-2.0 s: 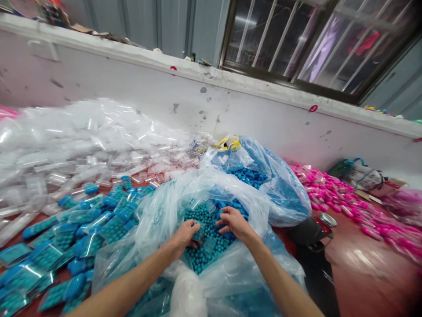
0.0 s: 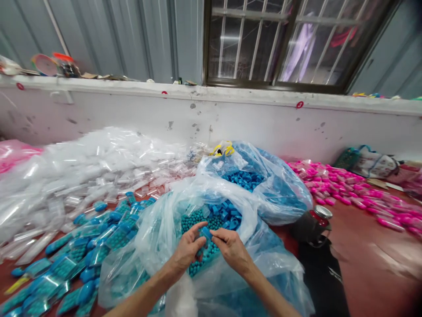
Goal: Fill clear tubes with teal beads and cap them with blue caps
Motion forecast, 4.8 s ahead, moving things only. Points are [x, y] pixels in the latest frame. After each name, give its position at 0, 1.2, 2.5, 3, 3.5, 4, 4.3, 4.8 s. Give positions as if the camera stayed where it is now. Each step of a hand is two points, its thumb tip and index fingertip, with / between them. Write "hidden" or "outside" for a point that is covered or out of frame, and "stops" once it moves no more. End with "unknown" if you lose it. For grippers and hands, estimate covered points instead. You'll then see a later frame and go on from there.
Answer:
clear flat plastic tube: [201, 245] [184, 252] hidden hidden hidden hidden hidden hidden
blue plastic cap: [205, 233] [186, 236] hidden hidden hidden hidden hidden hidden
clear flat plastic tube: hidden hidden hidden [198, 238] [205, 237] [213, 236] [211, 236] [201, 241]
blue plastic cap: hidden hidden hidden [221, 225] [221, 224] [220, 230] [223, 226] [206, 230]
left hand: [209, 235]/[207, 224] [192, 239]/[193, 232] [199, 252]/[211, 252] [196, 246]/[197, 248] [224, 248]/[224, 243] [223, 237]/[218, 235] [215, 235]/[216, 231] [207, 234]/[209, 226]
right hand: [212, 235]/[209, 245] [174, 268]/[186, 230] [227, 231]/[222, 223] [220, 229]/[218, 227] [222, 227]/[219, 222] [222, 228]/[217, 228] [226, 225]/[220, 220] [210, 230]/[203, 235]

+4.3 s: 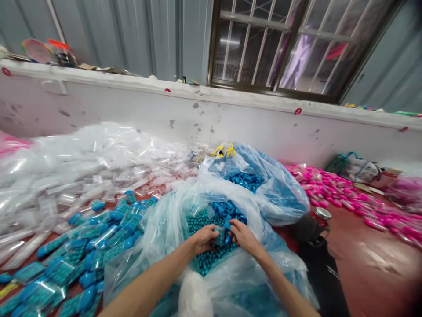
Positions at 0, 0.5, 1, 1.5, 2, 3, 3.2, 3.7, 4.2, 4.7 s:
clear flat plastic tube: [218, 236] [209, 240] [208, 241] [204, 244] [208, 245] hidden hidden hidden hidden hidden
blue plastic cap: [228, 225] [213, 230] [212, 230] [207, 233] [210, 232] hidden hidden hidden hidden hidden
clear flat plastic tube: hidden hidden hidden hidden hidden hidden hidden [206, 224] [200, 235] [203, 235]
left hand: [223, 234]/[222, 231] [216, 233]/[215, 226] [216, 234]/[213, 224] [210, 236]/[210, 230] [211, 240]/[213, 226] unknown
right hand: [232, 225]/[225, 220] [218, 230]/[211, 235] [217, 232]/[210, 238] [215, 235]/[210, 236] [209, 254]/[211, 224] [219, 239]/[215, 229] [215, 225]/[212, 219] [212, 225]/[207, 223] [225, 247]/[222, 245] [227, 231]/[223, 231]

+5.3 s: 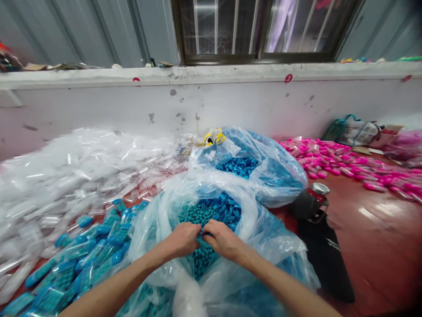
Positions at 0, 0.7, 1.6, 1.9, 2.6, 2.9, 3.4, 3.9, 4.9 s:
clear flat plastic tube: [199, 234] [200, 231] [198, 234] [197, 235] [205, 232] [201, 236] [199, 242] [199, 239] [156, 247]
blue plastic cap: [205, 232] [212, 232] hidden hidden hidden [205, 225] [201, 231] [201, 230] [162, 235]
left hand: [196, 245]/[197, 243] [203, 217]/[193, 213] [206, 237]/[210, 232] [198, 238]/[196, 234] [210, 226]/[207, 228] [206, 228]/[203, 228] [206, 233]/[203, 223] [205, 231]/[202, 219] [162, 237]/[165, 227]
right hand: [209, 237]/[205, 240] [211, 234]/[207, 226] [221, 226]/[216, 227] [224, 221]/[219, 222] [220, 220]/[217, 218] [212, 223]/[208, 224] [208, 232]/[203, 241] [207, 231]/[203, 214] [200, 251]/[196, 226]

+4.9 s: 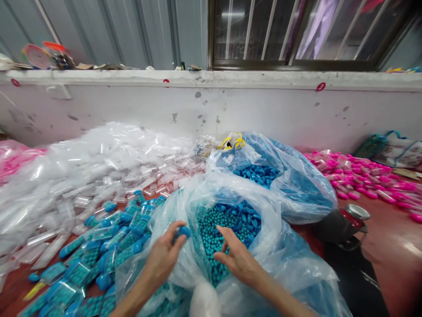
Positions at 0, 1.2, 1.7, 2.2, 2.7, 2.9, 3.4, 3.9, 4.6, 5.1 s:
clear flat plastic tube: hidden hidden [197, 217] [215, 232] [222, 236] [225, 237] [231, 240] [231, 237] [221, 244] [221, 245]
blue plastic cap: hidden hidden hidden hidden hidden hidden hidden [246, 224] [225, 232] [224, 232]
left hand: [184, 234]/[185, 225] [211, 209]/[210, 204] [203, 222]/[208, 216] [217, 236]/[220, 231] [224, 240]/[228, 237] [225, 240]/[228, 234] [231, 238]/[232, 236] [237, 233]/[232, 231] [228, 235]/[228, 235] [227, 236]/[225, 225]
right hand: [218, 255]/[215, 229] [204, 259]/[200, 251] [235, 232]/[231, 237] [232, 239]/[230, 238] [242, 237]/[238, 240] [240, 237]/[236, 235] [243, 232]/[240, 222] [246, 225]/[240, 224] [236, 236]/[225, 228] [233, 238]/[224, 235]

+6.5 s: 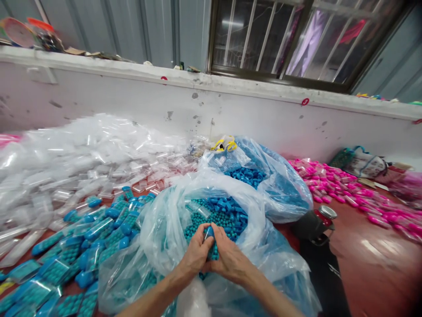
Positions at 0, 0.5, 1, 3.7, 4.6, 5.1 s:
clear flat plastic tube: hidden hidden hidden [216, 227] [210, 237] [210, 241]
blue plastic cap: hidden hidden hidden [231, 216] [214, 226] [213, 229]
left hand: [215, 237]/[214, 227] [207, 237]/[207, 233] unknown
right hand: [205, 266]/[208, 226] [198, 266]/[203, 229] [232, 227]/[229, 229] [231, 223]/[227, 214] [220, 227]/[217, 234] [221, 235]/[217, 229]

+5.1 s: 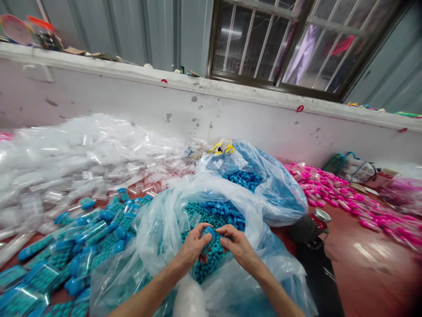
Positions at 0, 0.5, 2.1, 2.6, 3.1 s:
left hand: [213, 234]/[212, 229] [210, 240]/[212, 227] [203, 238]/[204, 236] [228, 243]/[223, 244] unknown
right hand: [218, 238]/[214, 231] [207, 261]/[207, 227] [213, 239]/[212, 240] unknown

